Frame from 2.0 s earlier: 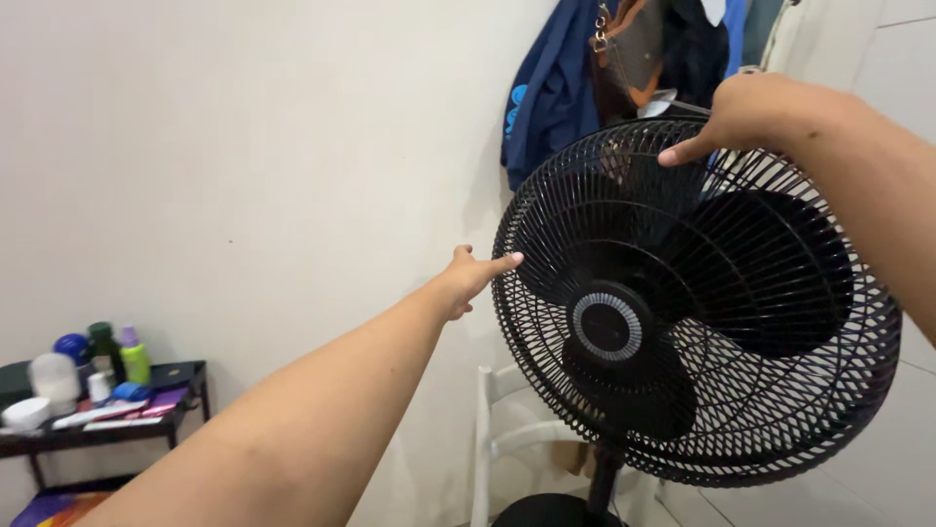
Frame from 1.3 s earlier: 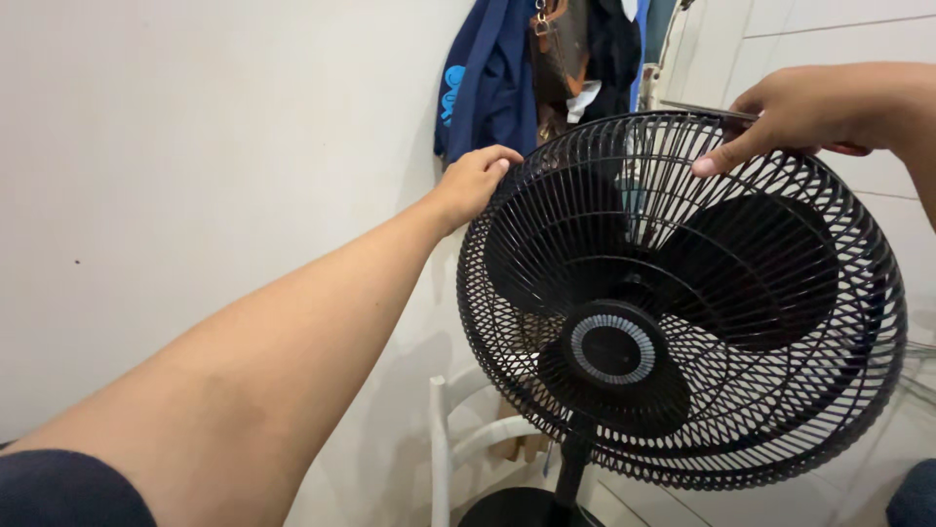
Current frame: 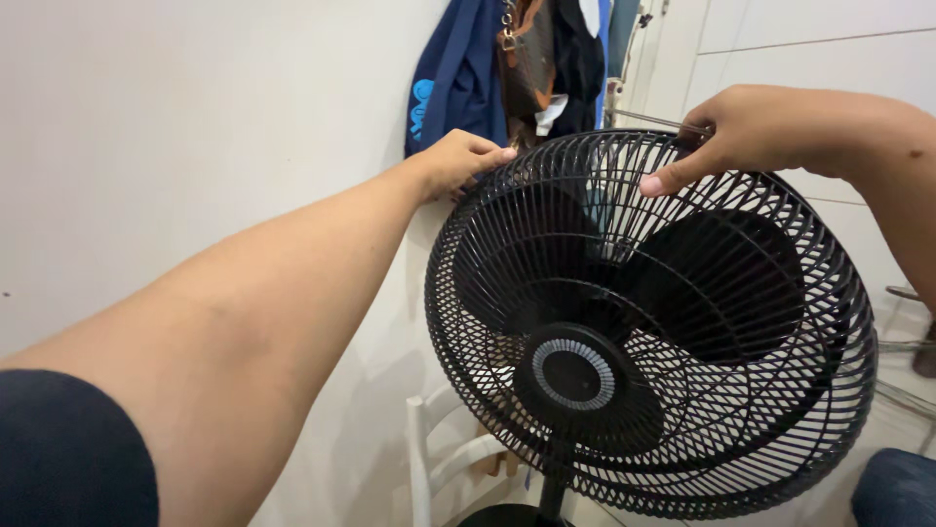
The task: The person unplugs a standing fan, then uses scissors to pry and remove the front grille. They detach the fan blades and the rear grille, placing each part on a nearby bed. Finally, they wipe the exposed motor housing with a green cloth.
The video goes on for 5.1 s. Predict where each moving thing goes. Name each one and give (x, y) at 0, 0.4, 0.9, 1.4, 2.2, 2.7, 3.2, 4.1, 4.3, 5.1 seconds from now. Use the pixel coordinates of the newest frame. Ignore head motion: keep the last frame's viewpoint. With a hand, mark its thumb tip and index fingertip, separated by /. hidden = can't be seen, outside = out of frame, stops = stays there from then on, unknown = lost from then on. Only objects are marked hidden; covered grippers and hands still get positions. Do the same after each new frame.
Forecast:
black front fan grille: (622, 337) (624, 338) (619, 339) (625, 342) (629, 352) (630, 356) (632, 362) (634, 361) (633, 352) (624, 353)
orange-handled scissors: (680, 126) (680, 122) (674, 122) (594, 123) (535, 147) (534, 144) (540, 153) (539, 166) (546, 170) (548, 183)
left hand: (514, 155)/(512, 170) (520, 153)/(511, 170) (511, 154)/(494, 155) (484, 212)/(470, 206) (468, 215)/(480, 208) (469, 216)/(482, 204) (465, 224)/(482, 215) (447, 248)/(456, 238) (450, 248)/(456, 239) (458, 250)/(453, 250)
right hand: (649, 198)/(703, 147) (643, 197)/(705, 151) (645, 196)/(695, 157) (585, 181)/(614, 145) (535, 229)/(592, 176) (527, 230)/(584, 170) (530, 231)/(565, 164) (529, 235)/(589, 188) (537, 229)/(592, 193) (540, 232)/(541, 194)

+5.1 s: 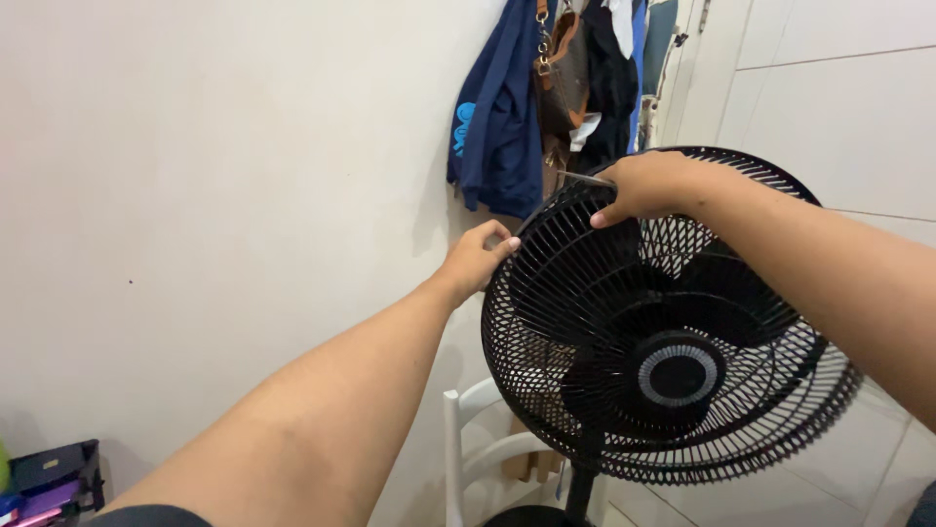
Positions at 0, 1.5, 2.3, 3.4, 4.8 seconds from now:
black front fan grille: (673, 340) (651, 412) outside outside outside
orange-handled scissors: (603, 181) (662, 255) outside outside hidden
left hand: (515, 243)/(509, 243) (432, 317)/(449, 346) outside outside outside
right hand: (595, 226)/(594, 192) (616, 268)/(639, 285) outside outside outside

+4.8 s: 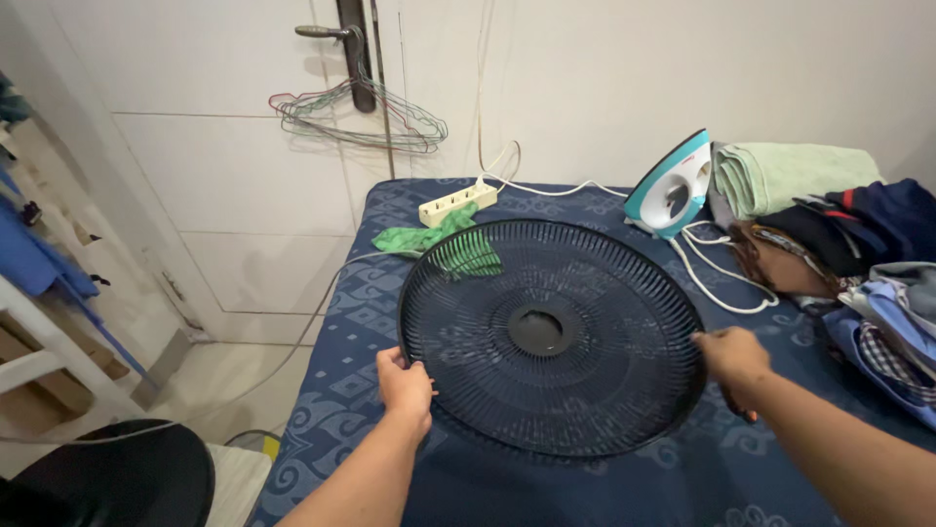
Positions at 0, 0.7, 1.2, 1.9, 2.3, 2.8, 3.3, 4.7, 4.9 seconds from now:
black front fan grille: (548, 334) (548, 326) (527, 336) (527, 336) (527, 336) hidden hidden hidden hidden
orange-handled scissors: (731, 392) (713, 410) (724, 428) hidden hidden hidden hidden hidden hidden
left hand: (420, 362)/(408, 352) (422, 354)/(391, 346) (398, 343)/(373, 339) (266, 281)/(248, 270) (21, 333)/(18, 331) outside unknown
right hand: (695, 336)/(705, 341) (705, 388)/(717, 378) (758, 362)/(759, 355) (609, 223)/(603, 201) (393, 221)/(385, 197) (154, 301)/(122, 281) outside outside outside

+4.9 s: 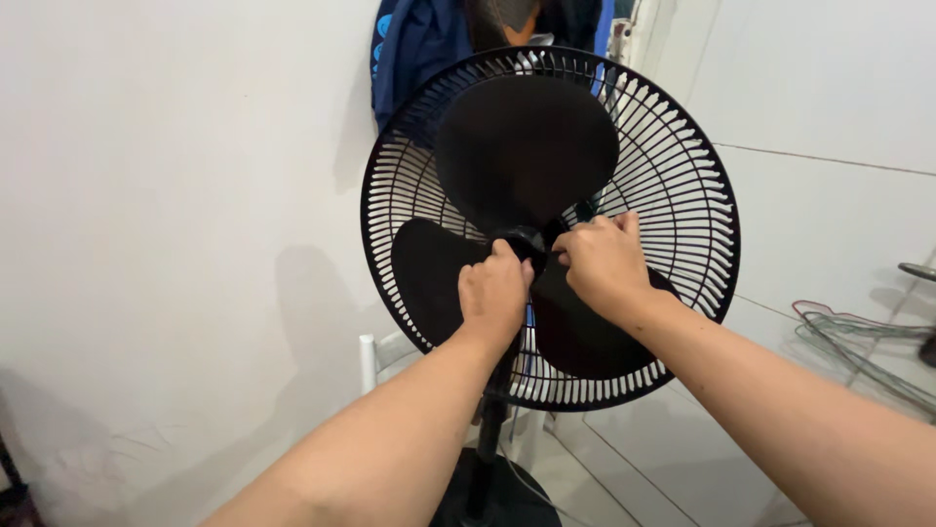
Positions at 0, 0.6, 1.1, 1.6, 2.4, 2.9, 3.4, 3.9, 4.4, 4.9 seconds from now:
left hand: (530, 261)/(505, 262) (522, 255)/(502, 270) (518, 263)/(493, 253) (504, 256)/(514, 246) (527, 263)/(501, 260) (517, 265)/(496, 272) (526, 270)/(507, 253) (524, 253)/(513, 286) (516, 269)/(502, 254) (533, 264)/(503, 278)

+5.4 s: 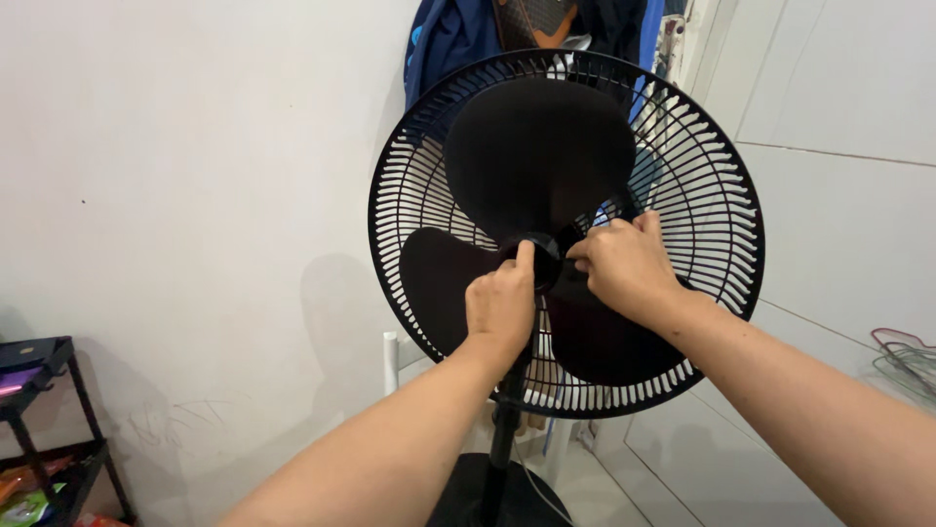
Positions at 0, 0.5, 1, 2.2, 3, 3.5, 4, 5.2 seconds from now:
left hand: (519, 275)/(522, 250) (506, 252)/(490, 234) (517, 271)/(503, 244) (517, 270)/(502, 260) (511, 260)/(499, 269) stops
right hand: (585, 265)/(576, 260) (586, 269)/(565, 246) (570, 282)/(541, 254) (533, 306)/(546, 288) (505, 273)/(526, 285) (514, 293)/(535, 281) (518, 294)/(534, 284) (508, 284)/(529, 259)

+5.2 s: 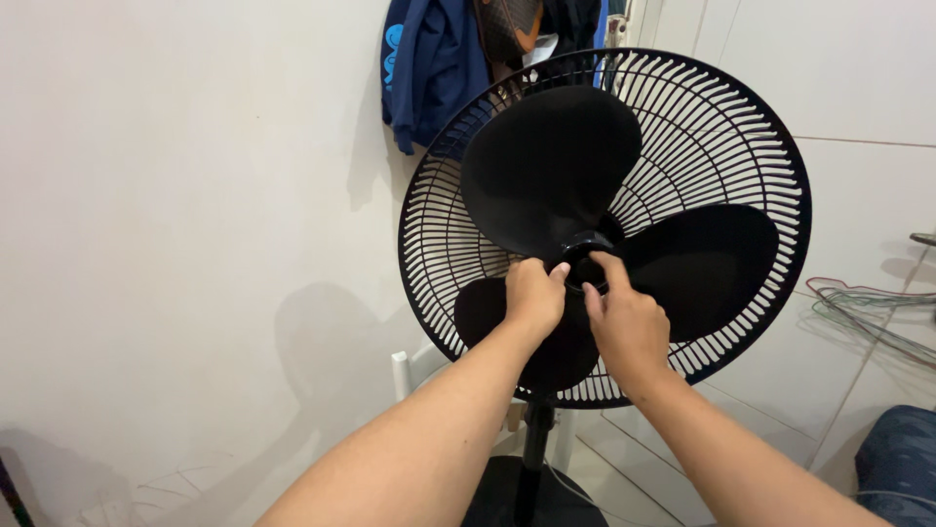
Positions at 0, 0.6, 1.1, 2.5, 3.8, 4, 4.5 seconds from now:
black blade lock nut: (586, 271) (585, 271) (584, 270) (582, 270) (579, 267) (582, 274) (591, 290)
left hand: (565, 265)/(547, 277) (561, 267)/(551, 274) (556, 270)/(553, 277) (554, 275)/(547, 271) (568, 262)/(562, 262) (570, 266)/(569, 270) (568, 276)/(581, 279)
right hand: (585, 289)/(599, 262) (579, 289)/(602, 258) (564, 272)/(607, 271) (578, 289)/(598, 261) (597, 300)/(598, 260) (592, 301)/(597, 253) (593, 310)/(590, 278)

